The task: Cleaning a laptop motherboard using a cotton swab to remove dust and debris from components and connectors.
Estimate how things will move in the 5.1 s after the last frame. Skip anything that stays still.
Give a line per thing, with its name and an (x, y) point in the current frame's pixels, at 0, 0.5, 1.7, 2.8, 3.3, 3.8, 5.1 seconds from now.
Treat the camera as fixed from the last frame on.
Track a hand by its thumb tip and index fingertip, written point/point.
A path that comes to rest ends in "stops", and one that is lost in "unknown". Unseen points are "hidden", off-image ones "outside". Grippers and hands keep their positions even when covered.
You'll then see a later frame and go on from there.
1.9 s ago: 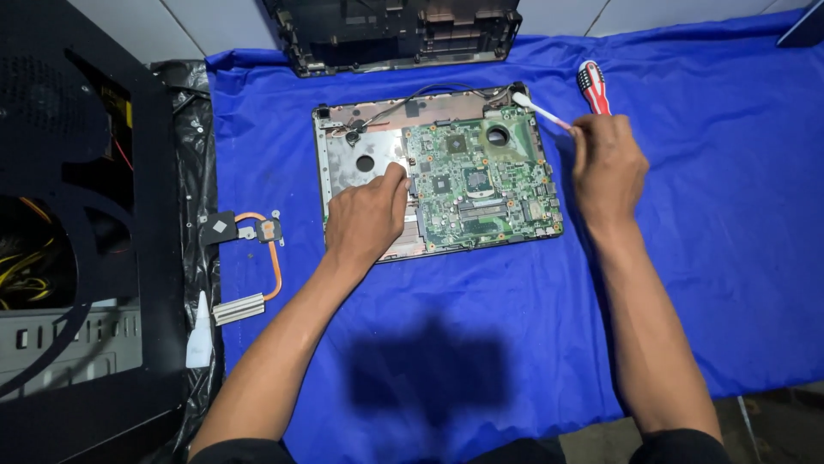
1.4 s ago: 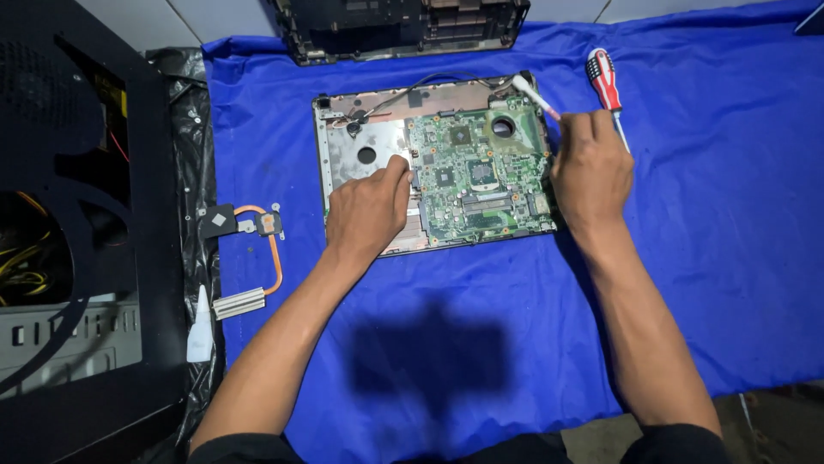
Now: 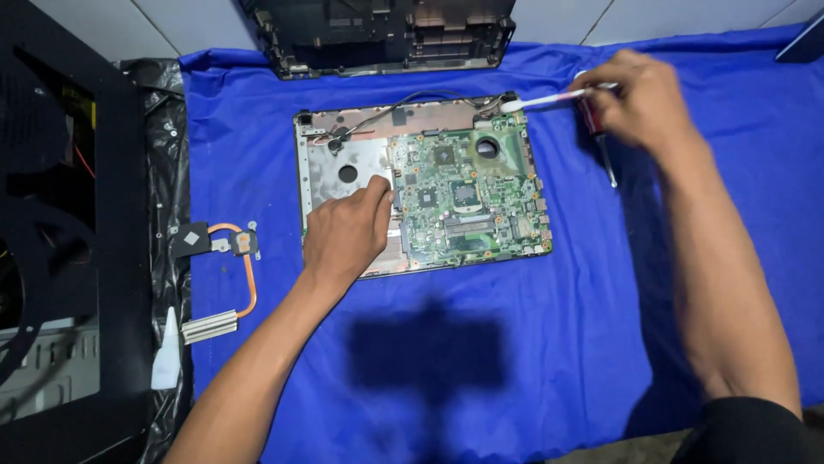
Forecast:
white and pink toothbrush: (559, 97) (577, 138) (425, 176) (406, 229) (415, 265) (458, 253) (471, 238)
left hand: (387, 197)/(377, 200) (387, 198)/(379, 201) (372, 254)/(381, 224) (371, 252)/(380, 222) (370, 252)/(379, 222) (372, 250)/(382, 220) (339, 242)/(354, 216)
right hand: (593, 95)/(571, 84) (607, 134)/(592, 129) (441, 227)/(432, 187) (419, 285)/(411, 245) (432, 328)/(418, 279) (502, 260)/(474, 248) (498, 238)/(484, 231)

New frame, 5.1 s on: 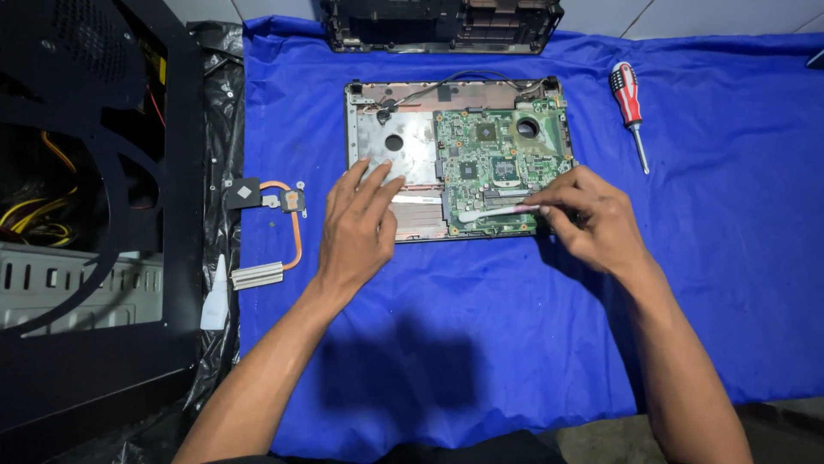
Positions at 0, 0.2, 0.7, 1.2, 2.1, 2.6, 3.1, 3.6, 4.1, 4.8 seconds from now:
white and pink toothbrush: (512, 209) (505, 210) (435, 190) (408, 197) (438, 186) (402, 111) (428, 87) (487, 96) (563, 103) (613, 113)
left hand: (385, 205)/(402, 180) (369, 207)/(392, 180) (347, 207)/(363, 165) (343, 208)/(354, 166) (346, 201)/(355, 167) (355, 190)/(364, 173) (360, 190)/(367, 176) stops
right hand: (538, 210)/(526, 202) (534, 210)/(520, 206) (467, 192)/(454, 187) (440, 207)/(423, 197) (459, 186)/(448, 183) (428, 122)/(414, 115) (457, 93)/(441, 84) (520, 111)/(511, 96) (594, 115)/(582, 102) (636, 119)/(633, 109)

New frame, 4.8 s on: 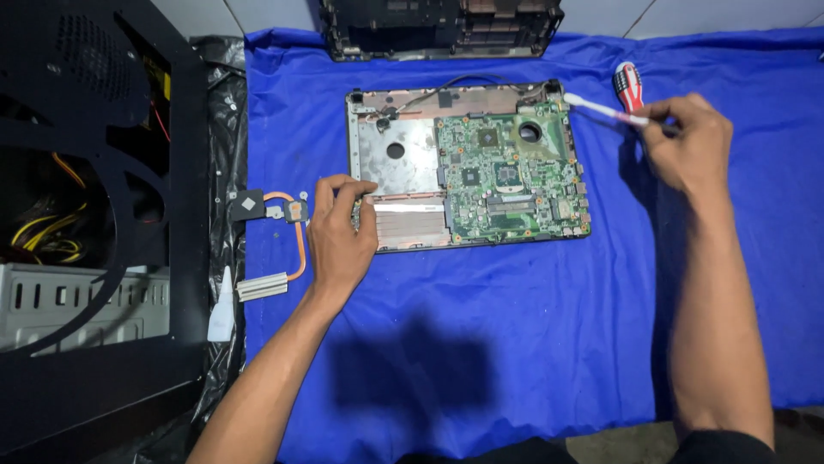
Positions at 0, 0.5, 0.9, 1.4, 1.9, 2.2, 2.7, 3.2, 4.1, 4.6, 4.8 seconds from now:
white and pink toothbrush: (618, 115) (621, 151) (622, 146) (622, 167) (612, 185) (629, 187) (626, 200) (597, 202) (617, 178) (593, 175) (580, 175)
left hand: (364, 198)/(372, 187) (364, 198)/(374, 187) (364, 198)/(374, 186) (364, 198)/(375, 184) (366, 199)/(376, 184) (398, 210)/(389, 177) (449, 248)/(451, 202) stops
right hand: (642, 120)/(639, 110) (651, 155)/(641, 145) (650, 149)/(647, 141) (652, 140)/(663, 153) (634, 159)/(639, 169) (660, 161)/(665, 166) (648, 170)/(659, 177) (616, 161)/(632, 180) (654, 144)/(672, 170) (621, 145)/(636, 168) (606, 147)/(620, 167)

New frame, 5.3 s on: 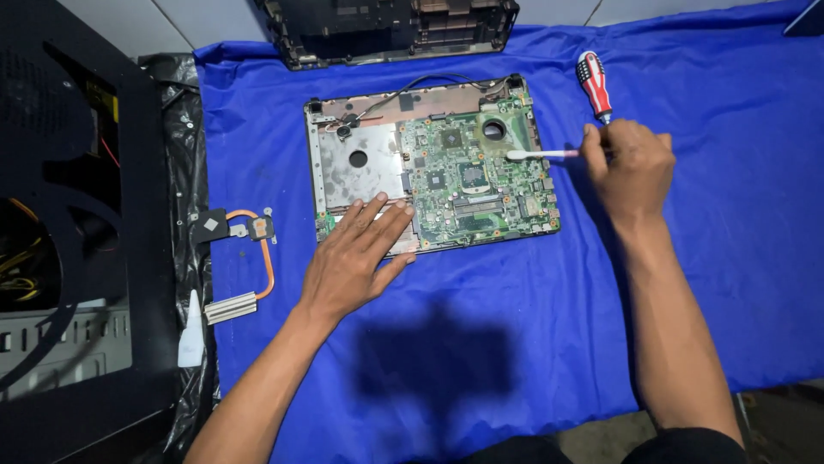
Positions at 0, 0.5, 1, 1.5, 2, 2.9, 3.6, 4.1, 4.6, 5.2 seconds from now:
white and pink toothbrush: (561, 153) (554, 170) (550, 175) (560, 162) (576, 161) (579, 165) (572, 185) (562, 196) (569, 201) (551, 197)
right hand: (591, 126)/(602, 147) (588, 142)/(598, 160) (569, 150)/(587, 168) (571, 148)/(606, 160) (585, 139)/(619, 158) (618, 142)/(624, 154) (602, 157)/(615, 173) (595, 161)/(612, 178) (594, 165)/(610, 179) (566, 141)/(589, 167)

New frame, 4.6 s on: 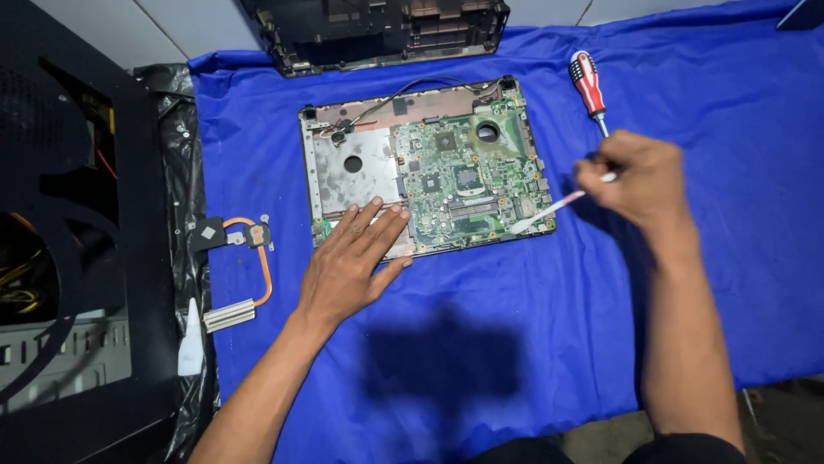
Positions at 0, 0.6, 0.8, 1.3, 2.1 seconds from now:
white and pink toothbrush: (564, 201) (546, 196) (515, 200) (502, 168) (480, 191)
right hand: (588, 164)/(604, 178) (559, 141)/(583, 166) (528, 155)/(556, 179) (512, 162)/(543, 165) (490, 179)/(519, 182)

